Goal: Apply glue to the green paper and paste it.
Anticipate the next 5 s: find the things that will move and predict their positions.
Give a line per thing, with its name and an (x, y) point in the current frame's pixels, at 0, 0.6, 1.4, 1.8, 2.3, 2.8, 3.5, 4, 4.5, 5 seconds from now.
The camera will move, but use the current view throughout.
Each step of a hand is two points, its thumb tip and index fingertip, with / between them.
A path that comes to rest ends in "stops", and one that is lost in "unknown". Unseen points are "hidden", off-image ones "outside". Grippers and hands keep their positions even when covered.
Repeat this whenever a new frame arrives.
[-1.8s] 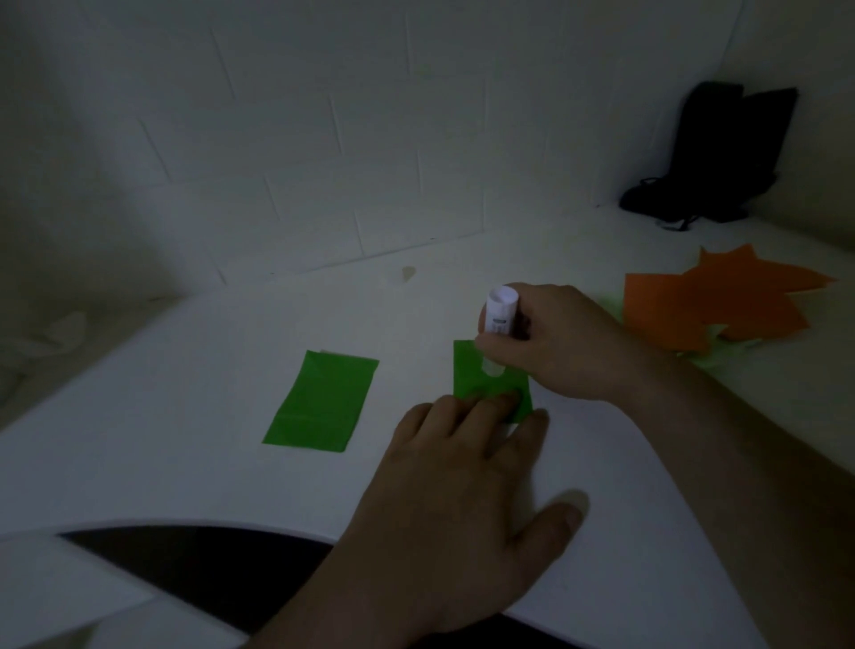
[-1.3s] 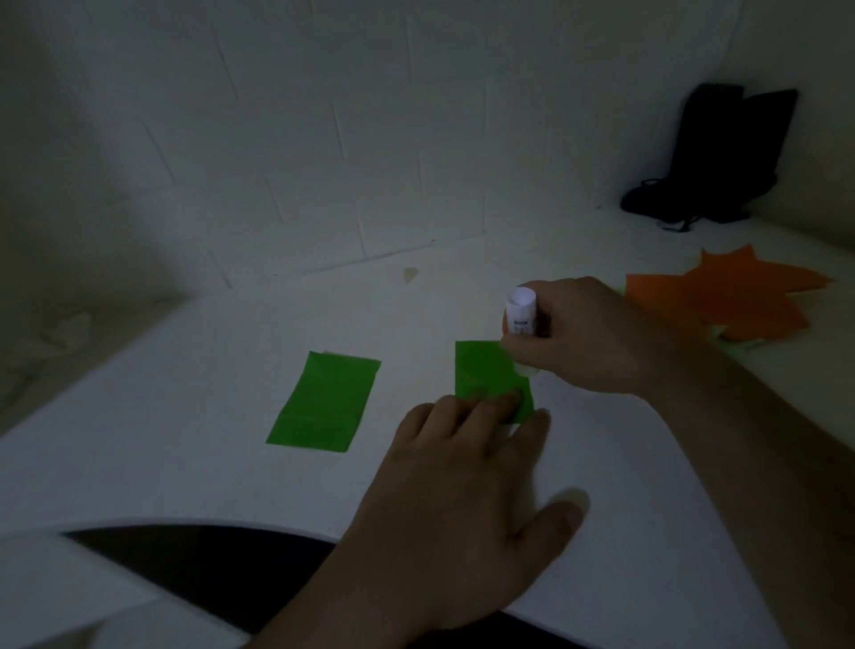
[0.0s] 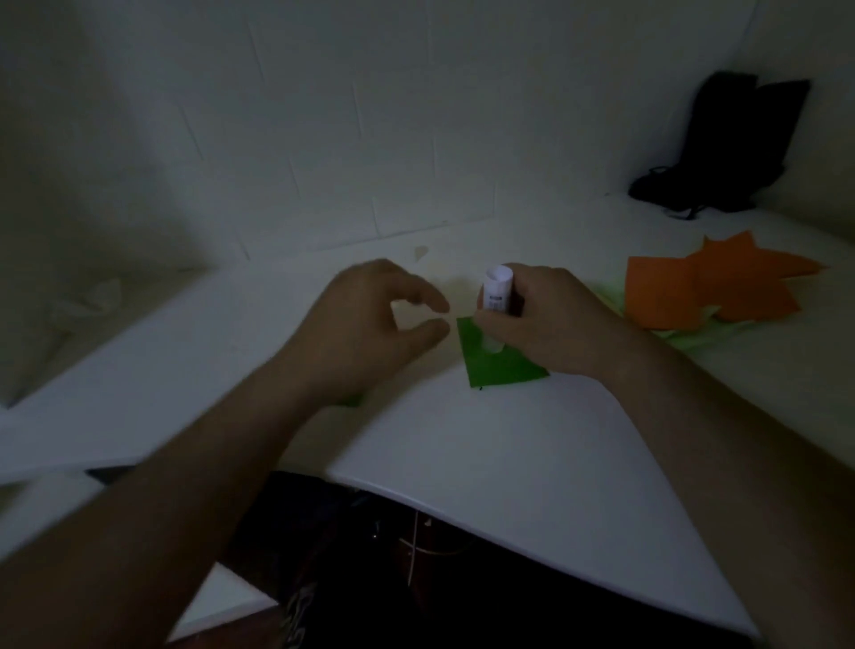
white glue stick: (496, 308) (490, 306) (535, 240) (469, 292) (495, 295) (517, 291) (494, 289) (467, 300) (501, 271) (484, 298)
green paper rectangle: (500, 356) (500, 358) (493, 331) (490, 345) (496, 338) (494, 335) (494, 336) (487, 352) (494, 333) (494, 344)
left hand: (448, 324)/(446, 308) (481, 373)/(468, 314) (477, 349)/(461, 303) (474, 357)/(463, 302) (477, 356)/(463, 299) (477, 357)/(465, 299) (475, 360)/(459, 309) stops
right hand: (478, 311)/(492, 315) (473, 311)/(489, 317) (508, 236)/(515, 246) (451, 297)/(467, 302) (476, 298)/(488, 298) (501, 295)/(512, 295) (476, 292)/(489, 295) (451, 302)/(463, 306) (477, 270)/(486, 277) (464, 301)/(476, 295)

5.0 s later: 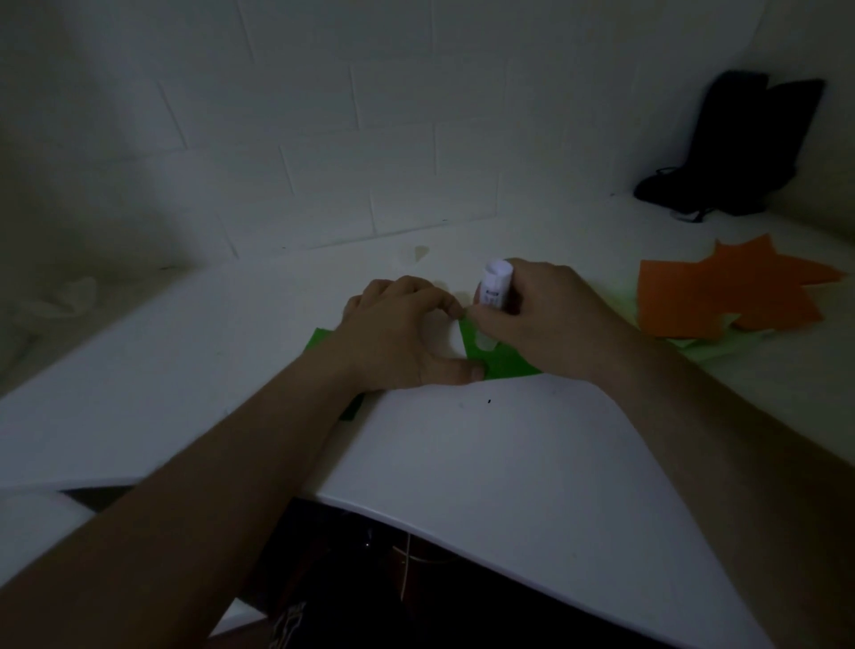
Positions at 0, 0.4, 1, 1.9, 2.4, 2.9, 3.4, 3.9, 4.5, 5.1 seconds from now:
white glue stick: (492, 302) (523, 301) (537, 287) (479, 310) (507, 281) (490, 308) (522, 305) (540, 306) (494, 313) (493, 292)
right hand: (471, 306)/(483, 300) (502, 303)/(512, 294) (522, 293)/(542, 300) (462, 317)/(476, 320) (485, 278)/(492, 290) (463, 315)/(476, 305) (505, 310)/(513, 313) (527, 316)/(545, 320) (474, 319)/(489, 319) (471, 293)/(485, 304)

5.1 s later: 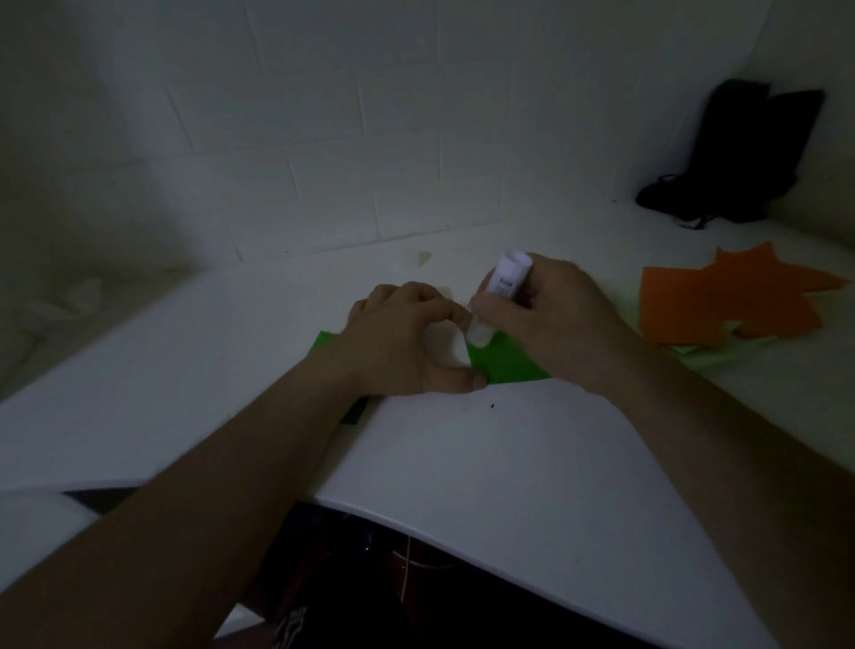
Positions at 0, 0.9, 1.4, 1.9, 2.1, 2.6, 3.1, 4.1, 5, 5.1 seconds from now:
white glue stick: (497, 297) (533, 315) (544, 316) (507, 317) (500, 322) (475, 317) (500, 314) (538, 323) (498, 327) (494, 329)
green paper rectangle: (505, 355) (505, 347) (506, 347) (504, 364) (505, 369) (492, 366) (505, 360) (504, 349) (505, 372) (504, 375)
left hand: (483, 381)/(471, 320) (483, 383)/(475, 324) (483, 386)/(475, 324) (485, 386)/(476, 320) (487, 391)/(474, 319) (489, 393)/(472, 321) (488, 393)/(477, 317) (479, 376)/(477, 323) (469, 388)/(472, 321) (467, 391)/(471, 322)
right hand: (475, 298)/(489, 309) (516, 323)/(521, 327) (526, 324)/(543, 327) (487, 324)/(502, 317) (482, 329)/(499, 330) (457, 320)/(461, 321) (479, 317)/(488, 318) (518, 330)/(532, 332) (481, 334)/(493, 339) (477, 335)/(492, 339)

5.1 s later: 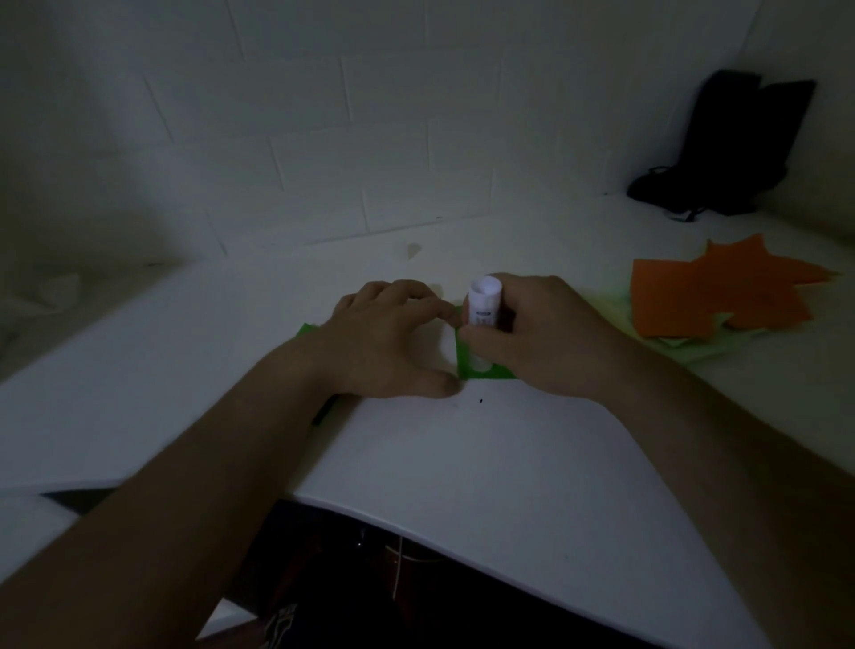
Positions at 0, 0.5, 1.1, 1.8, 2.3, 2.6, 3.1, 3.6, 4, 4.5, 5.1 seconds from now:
white glue stick: (482, 322) (479, 295) (497, 319) (534, 321) (507, 324) (490, 327) (462, 319) (488, 326) (516, 327) (539, 328) (515, 330)
green paper rectangle: (493, 369) (491, 350) (490, 358) (494, 342) (481, 344) (468, 350) (476, 368) (467, 359) (485, 343) (493, 343) (485, 342)
right hand: (466, 329)/(481, 333) (456, 299)/(458, 301) (477, 329)/(484, 330) (515, 330)/(523, 328) (490, 335)/(499, 334) (474, 340)/(484, 336) (441, 325)/(448, 325) (471, 335)/(474, 332) (495, 336)/(500, 337) (515, 340)/(529, 335) (497, 343)/(505, 339)

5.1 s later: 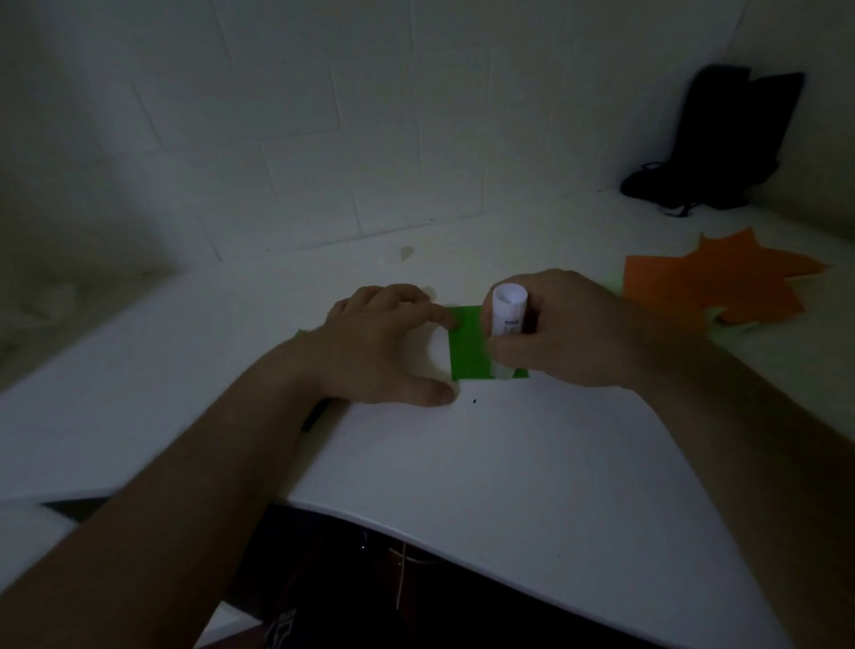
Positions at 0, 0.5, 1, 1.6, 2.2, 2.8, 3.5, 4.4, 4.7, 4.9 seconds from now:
white glue stick: (506, 329) (555, 269) (531, 275) (531, 266) (511, 293) (538, 235) (534, 231) (502, 247) stops
green paper rectangle: (314, 418) (314, 418) (314, 418) (314, 418) (314, 418) (314, 418) (314, 418) (334, 346) (446, 282) (482, 287)
left hand: (446, 396)/(457, 319) (455, 357)/(456, 316) (332, 254)/(349, 219) (441, 379)/(459, 369) (453, 398)/(464, 380) (404, 261)/(416, 250) (410, 255)/(409, 218) (339, 320)/(336, 311) (432, 267)/(410, 237) (452, 266)/(435, 237)
right hand: (489, 343)/(497, 339) (529, 271)/(542, 280) (509, 272)/(516, 280) (511, 252)/(519, 265) (488, 294)/(494, 273) (517, 232)/(517, 233) (537, 226)/(527, 223) (487, 269)/(519, 236) (471, 270)/(504, 280) (499, 304)/(539, 289)

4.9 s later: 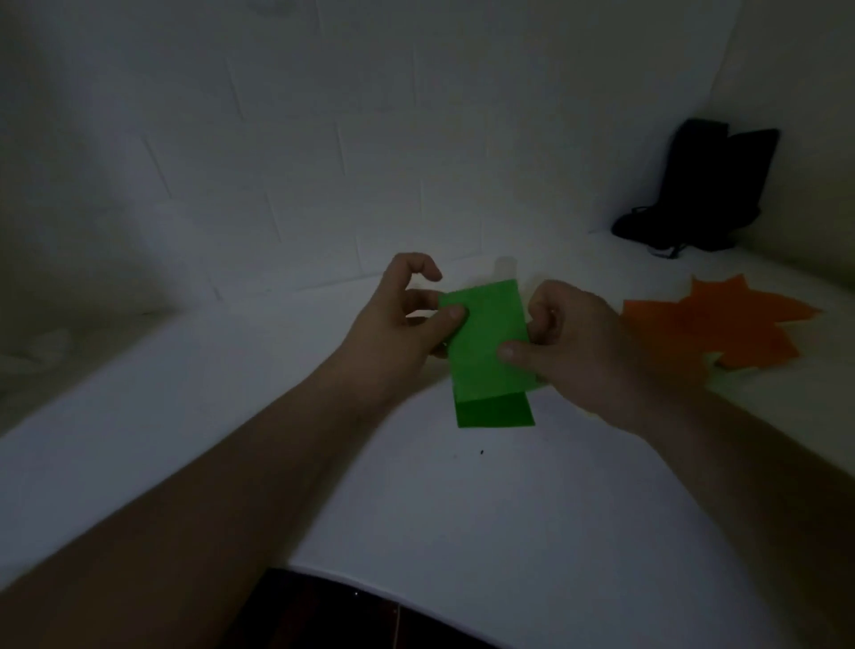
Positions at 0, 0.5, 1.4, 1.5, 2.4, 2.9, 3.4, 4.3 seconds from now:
green paper rectangle: (489, 340) (492, 361) (494, 373) stops
left hand: (456, 313)/(440, 285) (465, 380)/(477, 358) (458, 399)/(478, 362) (459, 399)/(480, 363) (461, 407)/(482, 365) (462, 413)/(483, 369) (463, 414)/(483, 366) (461, 417)/(482, 358)
right hand: (503, 350)/(543, 337) (511, 375)/(544, 363) (512, 401)/(517, 379) (513, 400)/(517, 378) (511, 412)/(518, 383) (510, 413)/(516, 384) (511, 417)/(517, 385) (509, 418)/(508, 384)

